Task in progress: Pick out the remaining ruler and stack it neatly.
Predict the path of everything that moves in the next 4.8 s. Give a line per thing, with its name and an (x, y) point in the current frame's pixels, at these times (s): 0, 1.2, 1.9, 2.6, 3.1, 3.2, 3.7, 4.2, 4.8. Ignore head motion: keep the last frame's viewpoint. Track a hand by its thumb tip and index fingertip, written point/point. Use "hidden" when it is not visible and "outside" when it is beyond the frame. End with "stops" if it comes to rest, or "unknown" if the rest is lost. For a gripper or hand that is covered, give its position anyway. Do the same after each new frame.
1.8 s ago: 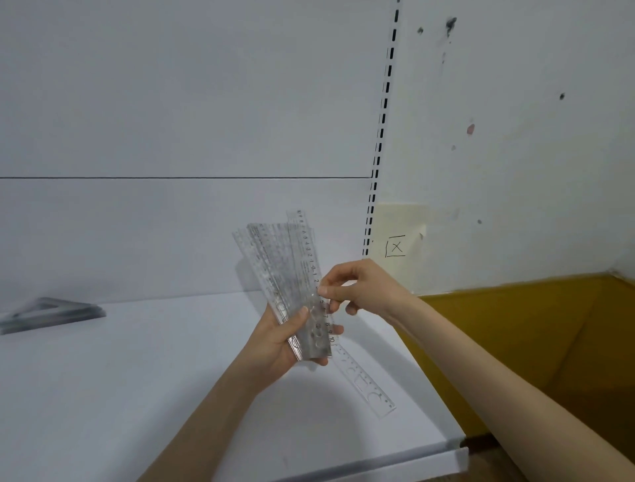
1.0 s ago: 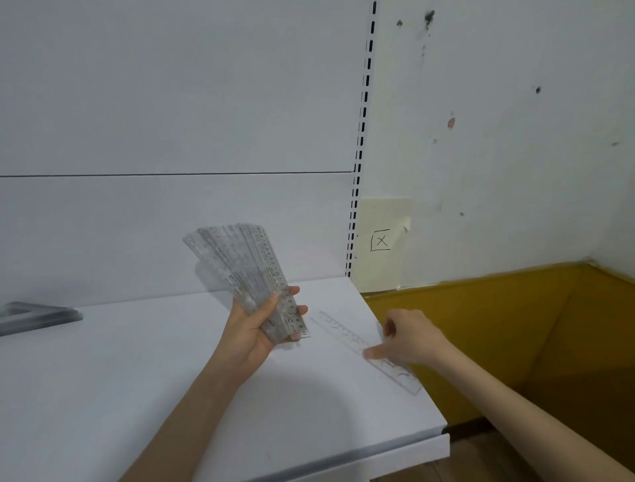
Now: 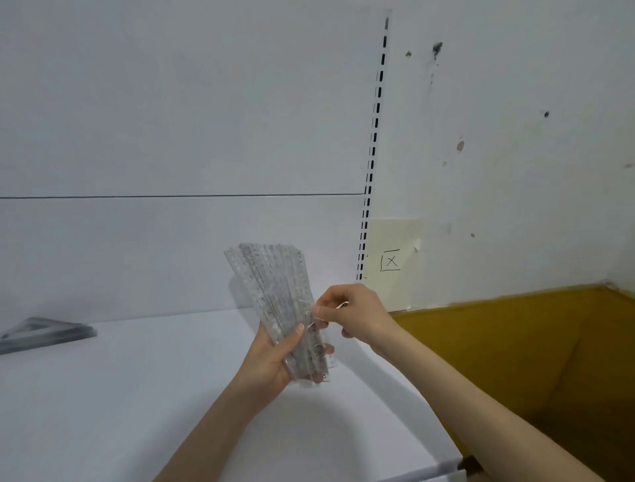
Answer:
bundle of clear rulers: (284, 308) (213, 314) (193, 357) (190, 360) (197, 358) stops
left hand: (306, 325)/(308, 306) (264, 315)/(227, 313) (170, 394)/(186, 346) (152, 383)/(158, 363) (144, 383)/(147, 365) (144, 385)/(147, 365) (145, 385)/(148, 363) (136, 387)/(159, 361) (137, 381)/(150, 360)
right hand: (310, 310)/(316, 313) (201, 340)/(216, 326) (204, 372)/(206, 355) (194, 370)/(192, 352) (208, 379)/(213, 350) (234, 374)/(240, 348) (269, 363)/(271, 342) (288, 355)/(278, 335) (266, 362)/(270, 343)

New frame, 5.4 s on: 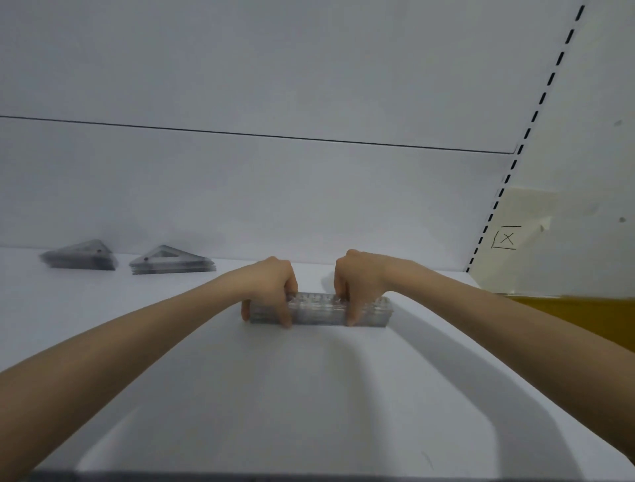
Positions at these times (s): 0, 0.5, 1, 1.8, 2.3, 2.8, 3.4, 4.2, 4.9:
bundle of clear rulers: (319, 310) (318, 309) (318, 310) (310, 305) (292, 273) (284, 265) stops
left hand: (290, 333)/(288, 309) (288, 331)/(279, 311) (266, 325)/(263, 307) (260, 313)/(269, 299) (246, 277)/(252, 270) (243, 277)/(248, 263) (252, 277)/(244, 261) (236, 276)/(241, 260) (237, 276)/(240, 264)
right hand: (347, 324)/(351, 306) (342, 328)/(354, 301) (369, 327)/(374, 307) (374, 322)/(379, 304) (343, 289)/(345, 274) (334, 281)/(337, 265) (330, 275)/(336, 261) (337, 278)/(338, 270) (339, 276)/(339, 268)

